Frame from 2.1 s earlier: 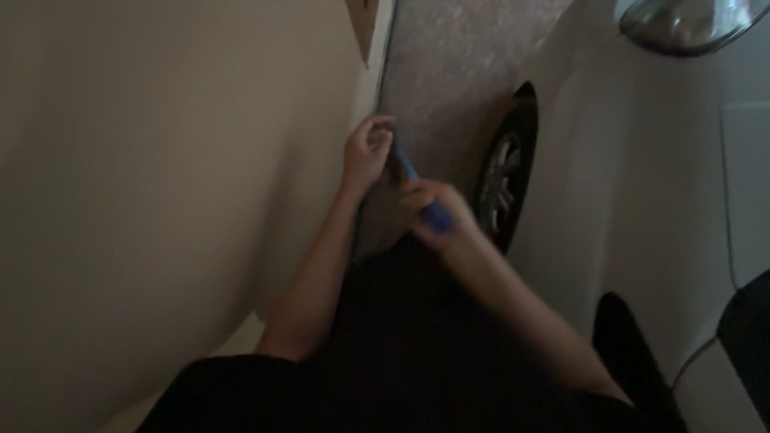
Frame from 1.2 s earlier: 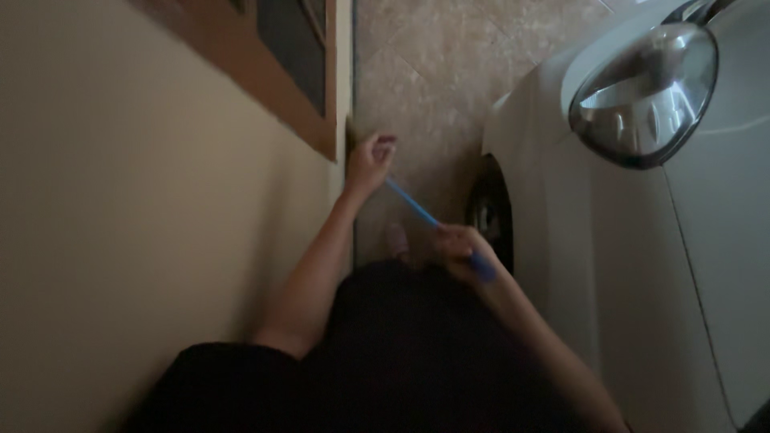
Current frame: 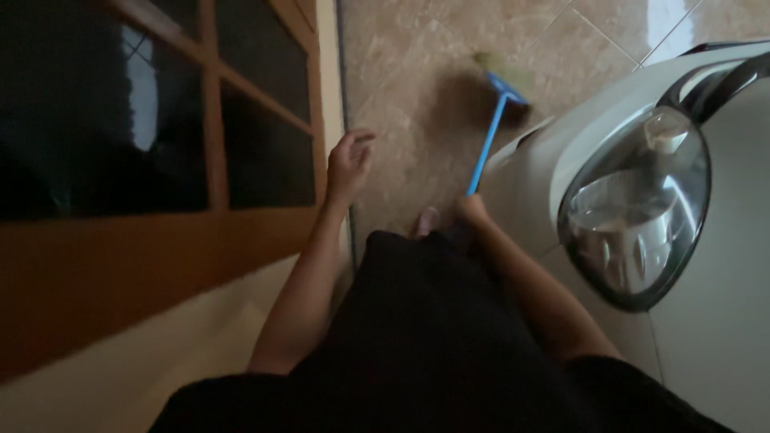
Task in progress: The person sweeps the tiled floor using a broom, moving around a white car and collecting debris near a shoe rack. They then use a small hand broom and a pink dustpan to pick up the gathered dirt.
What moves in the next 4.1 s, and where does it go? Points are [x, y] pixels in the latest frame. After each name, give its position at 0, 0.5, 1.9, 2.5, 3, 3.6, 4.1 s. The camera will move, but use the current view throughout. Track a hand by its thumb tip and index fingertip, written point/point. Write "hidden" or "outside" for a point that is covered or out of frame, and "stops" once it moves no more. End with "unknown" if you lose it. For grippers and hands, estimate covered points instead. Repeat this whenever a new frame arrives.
blue-handled broom: [490, 137] [418, 172] [517, 19] [411, 42] [466, 4] [438, 8] outside
left hand: [370, 146]/[372, 132] [401, 99]/[405, 84] outside outside outside outside outside
right hand: [449, 199]/[449, 206] [483, 179]/[488, 184] [456, 85]/[459, 89] [430, 86]/[434, 91] [453, 63]/[453, 67] [497, 53]/[504, 54] [513, 47]/[515, 50]

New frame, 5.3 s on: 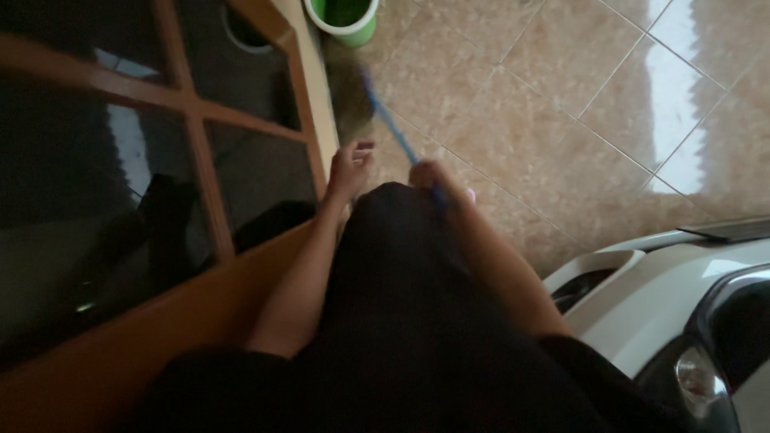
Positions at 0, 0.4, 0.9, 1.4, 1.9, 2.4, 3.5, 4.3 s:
blue-handled broom: [390, 123] [459, 125] [471, 182] [592, 124] [471, 85] outside outside outside
left hand: [369, 156]/[372, 144] [362, 148]/[362, 137] [435, 128]/[442, 116] [458, 121]/[464, 109] [462, 45]/[470, 32] outside outside outside
right hand: [419, 169]/[423, 171] [458, 184]/[457, 198] [534, 208]/[540, 211] [508, 196]/[514, 195] [520, 121]/[526, 128] [519, 91]/[520, 89] outside outside

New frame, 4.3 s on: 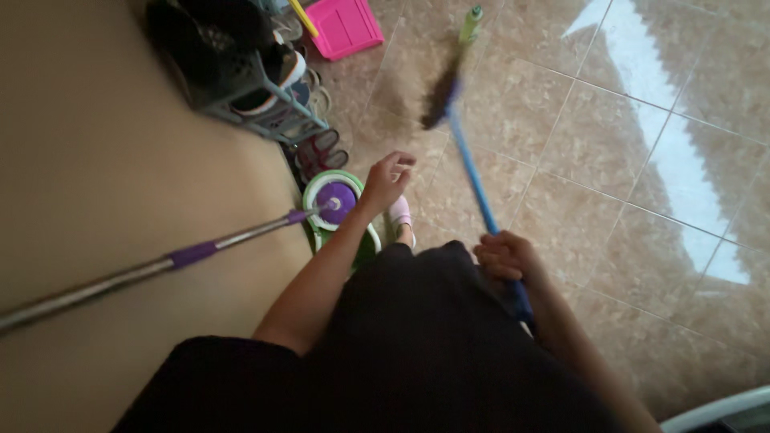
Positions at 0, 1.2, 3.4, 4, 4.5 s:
blue-handled broom: [467, 159] [379, 99] outside outside outside
pink dustpan with yellow handle: [343, 26] [343, 26] [385, 53] [388, 74] [376, 49]
left hand: [408, 172]/[412, 159] [386, 101]/[389, 90] [310, 20]/[300, 13] [325, 11]/outside outside
right hand: [494, 235]/[507, 247] [416, 152]/[424, 152] [366, 19]/[367, 26] outside outside

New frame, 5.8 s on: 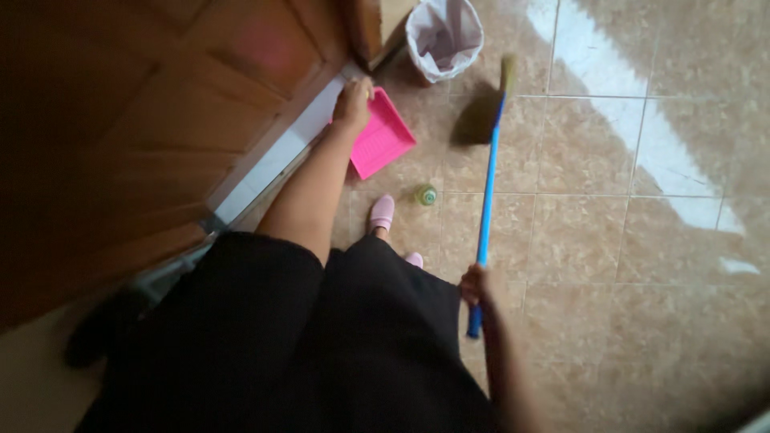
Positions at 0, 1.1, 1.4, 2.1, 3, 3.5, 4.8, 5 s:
blue-handled broom: [491, 168] [434, 296] [392, 355] [426, 312] [508, 267] [418, 359] [438, 404] [444, 388]
pink dustpan with yellow handle: [379, 135] [404, 144] stops
small green bottle: [426, 195] [426, 195] [426, 195] [429, 193] [400, 230] [385, 286] [377, 386] [371, 366]
left hand: [360, 102]/[368, 95] [353, 232]/[343, 216] [387, 285]/[379, 266] [428, 205]/[434, 192] [393, 247]/[390, 235] [382, 293]/[374, 280] [386, 381]/[371, 376] [377, 363]/[369, 359]
right hand: [476, 267]/[477, 276] [533, 427]/[537, 431] [479, 424]/[483, 426] [457, 345]/[451, 336] [533, 324]/[531, 308] [456, 396]/[452, 384] outside [501, 426]/[494, 407]

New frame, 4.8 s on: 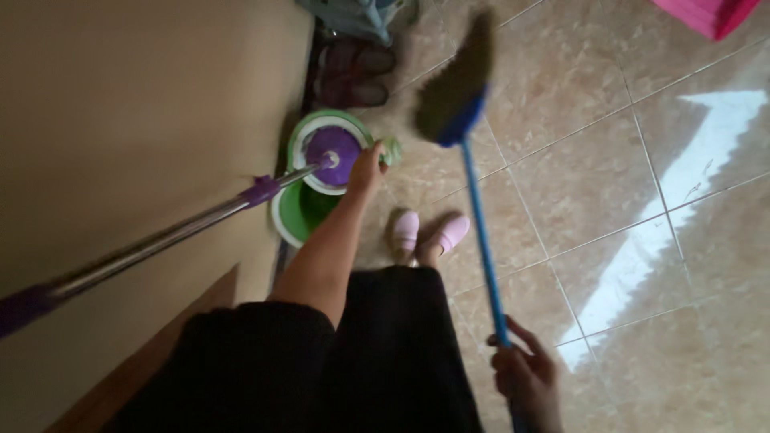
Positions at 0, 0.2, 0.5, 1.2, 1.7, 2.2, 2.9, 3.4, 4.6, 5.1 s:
blue-handled broom: [479, 223] [466, 226] [592, 267] [550, 248] [716, 318] [665, 267] outside outside [658, 333] outside
small green bottle: [389, 152] [390, 136] [386, 132] [384, 139] stops
left hand: [385, 165]/[381, 142] [385, 148]/[383, 135] [383, 128]/[381, 125] [466, 194]/[462, 168] [606, 270]/[615, 247] [670, 228]/[683, 213] outside outside outside outside
right hand: [509, 345]/[506, 318] [492, 313]/[492, 293] [572, 342]/[582, 330] [537, 347]/[543, 331] [660, 365]/[653, 340] [661, 285]/[642, 277] outside outside [638, 293]/[608, 288] outside

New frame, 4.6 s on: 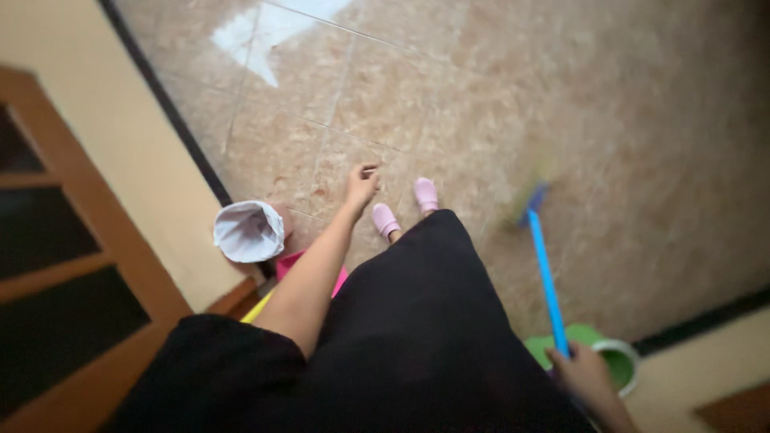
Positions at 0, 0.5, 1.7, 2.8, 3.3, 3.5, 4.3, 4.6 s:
blue-handled broom: [544, 267] [436, 186] [539, 197] [648, 173] outside [756, 251] outside outside
left hand: [378, 175]/[377, 165] [411, 213]/[414, 203] [493, 197]/[492, 189] [592, 192]/[590, 183] [646, 165]/[642, 158] [649, 149]/[645, 142] [688, 134]/[682, 127] [730, 132]/[723, 123]
right hand: [550, 352]/[557, 358] [440, 227]/[444, 235] [533, 251]/[530, 250] [641, 234]/[636, 234] outside [703, 263]/[705, 264] outside outside

